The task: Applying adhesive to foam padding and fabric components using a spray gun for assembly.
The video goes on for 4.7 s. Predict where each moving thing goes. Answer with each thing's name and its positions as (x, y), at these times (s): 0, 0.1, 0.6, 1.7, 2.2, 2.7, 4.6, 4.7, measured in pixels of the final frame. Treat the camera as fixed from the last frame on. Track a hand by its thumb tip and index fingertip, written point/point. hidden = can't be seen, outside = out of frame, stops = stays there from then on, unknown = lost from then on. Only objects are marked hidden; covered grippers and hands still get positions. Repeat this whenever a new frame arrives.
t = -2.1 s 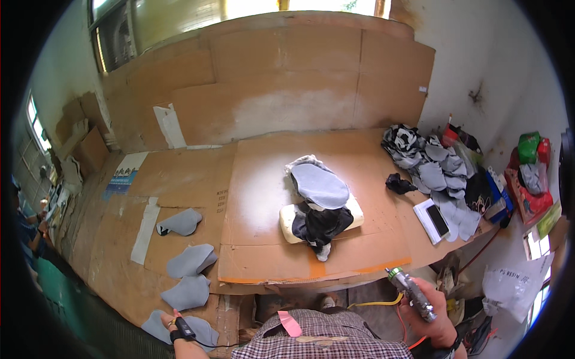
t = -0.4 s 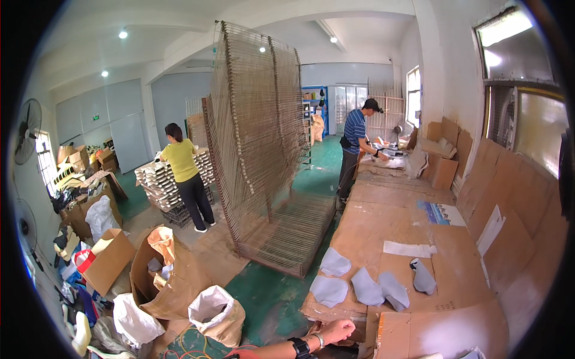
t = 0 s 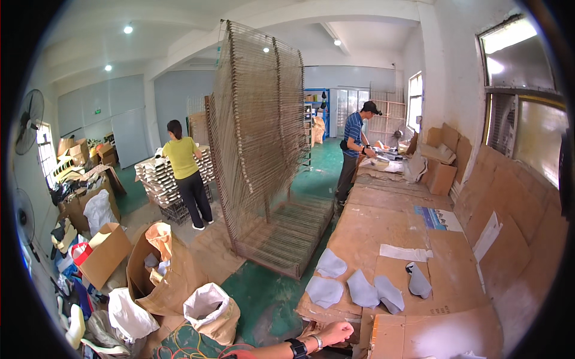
grey padded fabric piece: hidden (464, 354) (400, 338) (386, 345) (390, 348) (388, 348) (378, 340) (378, 339)
left hand: (351, 332)/(351, 334) (359, 333)/(359, 336) (385, 352)/(387, 353) (378, 333)/(385, 330) (388, 336)/(396, 337) (390, 333)/(397, 337) (367, 327)/(377, 328) (368, 328)/(377, 329)
right hand: outside (478, 358)/(475, 356) (428, 339)/(425, 342) outside outside outside (405, 347)/(396, 338) (405, 347)/(397, 338)

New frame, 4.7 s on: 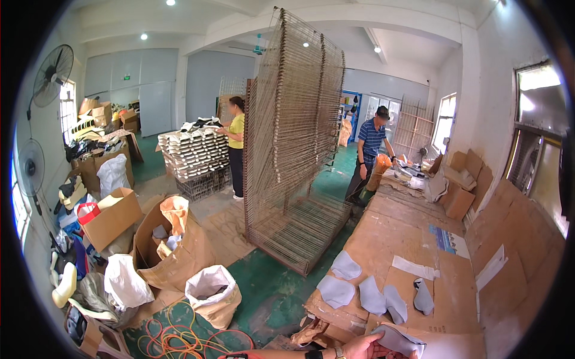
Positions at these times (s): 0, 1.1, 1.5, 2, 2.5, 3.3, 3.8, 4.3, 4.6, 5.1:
grey padded fabric piece: (397, 341) (407, 356) (414, 358) outside hidden hidden outside outside outside outside
left hand: (381, 332)/(389, 334) (395, 348)/(399, 351) (404, 343)/(401, 349) outside (476, 351)/(477, 358) outside outside outside outside outside
right hand: (414, 353)/(408, 344) outside outside outside unknown

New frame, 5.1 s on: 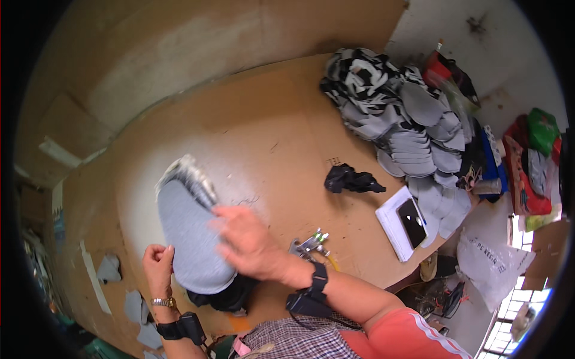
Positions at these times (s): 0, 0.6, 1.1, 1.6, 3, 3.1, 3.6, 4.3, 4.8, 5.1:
grey padded fabric piece: hidden (362, 122) (353, 182) outside (184, 271) (182, 270) (173, 249) (183, 237) (177, 243) (177, 243)
grey padded fabric piece: hidden hidden hidden (347, 135) (347, 135) (347, 135) (347, 135) (347, 135) (342, 129) (334, 122)
left hand: (168, 245)/(166, 254) (147, 243)/(147, 243) (175, 284)/(177, 272) (201, 319)/(225, 300) (187, 256)/(181, 248) (190, 254)/(181, 246) (181, 238)/(170, 236) (177, 233)/(165, 224) (157, 243)/(148, 237) (144, 266)/(135, 259)
right hand: (225, 242)/(227, 231) (364, 140)/(363, 128) (353, 208)/(361, 207) (251, 326)/(253, 320) (241, 232)/(245, 221) (236, 235)/(241, 221) (205, 211)/(210, 205) (179, 191)/(179, 186) (331, 147)/(343, 135) (330, 135)/(334, 130)

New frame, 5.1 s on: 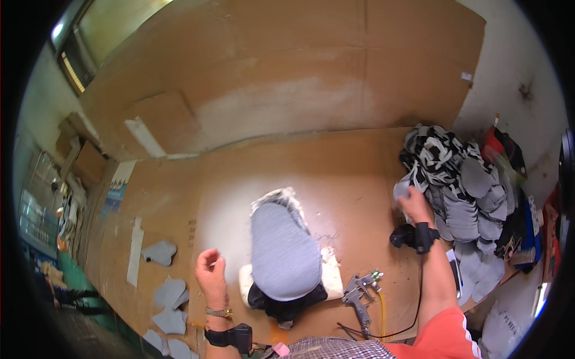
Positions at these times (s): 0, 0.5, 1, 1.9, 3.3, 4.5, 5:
metal spray gun: (358, 293) (358, 293) (358, 293) (358, 293) (391, 339) outside hidden
grey padded fabric piece: (407, 188) (267, 315) (232, 284) (278, 254) (284, 257) stops
left hand: (222, 259)/(216, 251) (256, 307)/(265, 280) (191, 283)/(190, 262) (260, 277)/(254, 268) (247, 291)/(246, 270) (219, 294)/(215, 276) (208, 307)/(204, 295)
right hand: (401, 197)/(405, 194) (322, 292)/(313, 270) (327, 226)/(305, 221) (300, 275)/(297, 258) (379, 346)/(389, 333) outside outside

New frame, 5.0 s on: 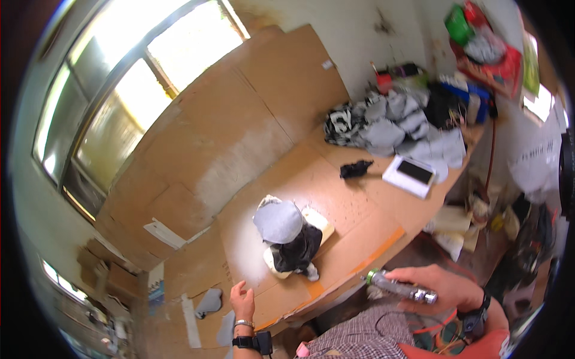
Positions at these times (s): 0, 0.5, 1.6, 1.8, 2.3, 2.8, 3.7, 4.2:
metal spray gun: (400, 287) (367, 220) (399, 186) (374, 174) (391, 165) (385, 139) (378, 174) (371, 256)
grey padded fabric piece: (278, 221) (278, 221) (278, 221) (278, 221) (278, 221) (278, 221) (244, 238) (263, 312)
left hand: (251, 290)/(244, 283) (257, 304)/(252, 300) (274, 293)/(270, 289) (277, 296)/(273, 291) (280, 293)/(276, 289) (301, 254)/(299, 253) (230, 248)/(233, 247) (289, 315)/(289, 312)
right hand: (401, 307)/(389, 275) (353, 241)/(327, 213) (382, 210)/(357, 186) (355, 204)/(328, 174) (368, 182)/(345, 173) (371, 158)/(351, 141) (364, 193)/(348, 172) (356, 272)/(330, 253)

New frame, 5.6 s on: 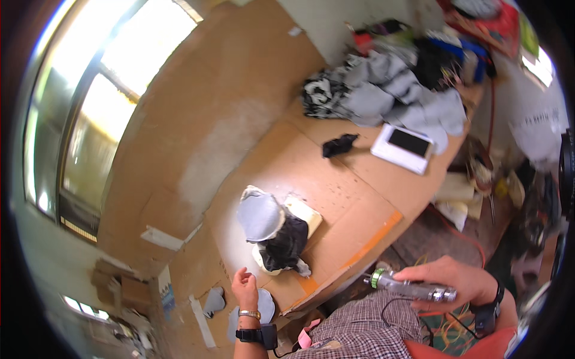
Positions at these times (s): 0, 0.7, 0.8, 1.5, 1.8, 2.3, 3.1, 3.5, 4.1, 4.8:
metal spray gun: (410, 287) (269, 197) (267, 191) (290, 221) (289, 182) (299, 172) (316, 133) (308, 148) (299, 258) (270, 300)
grey padded fabric piece: (260, 216) (260, 216) (260, 216) (260, 216) (260, 216) (260, 216) (261, 216) (239, 217) (212, 339) outside
left hand: (252, 276)/(246, 269) (263, 299)/(261, 297) (263, 298)/(261, 296) (268, 291)/(267, 288) (269, 293)/(268, 290) (273, 289)/(273, 286) (284, 238)/(286, 238) (247, 236)/(252, 237) (202, 351)/(205, 349) (236, 354)/(242, 351)
right hand: (416, 306)/(399, 275) (283, 222)/(256, 193) (281, 219)/(256, 189) (316, 255)/(278, 213) (303, 223)/(286, 176) (319, 198)/(293, 173) (334, 145)/(306, 134) (314, 166)/(301, 151) (308, 266)/(297, 263) (279, 307)/(267, 298)

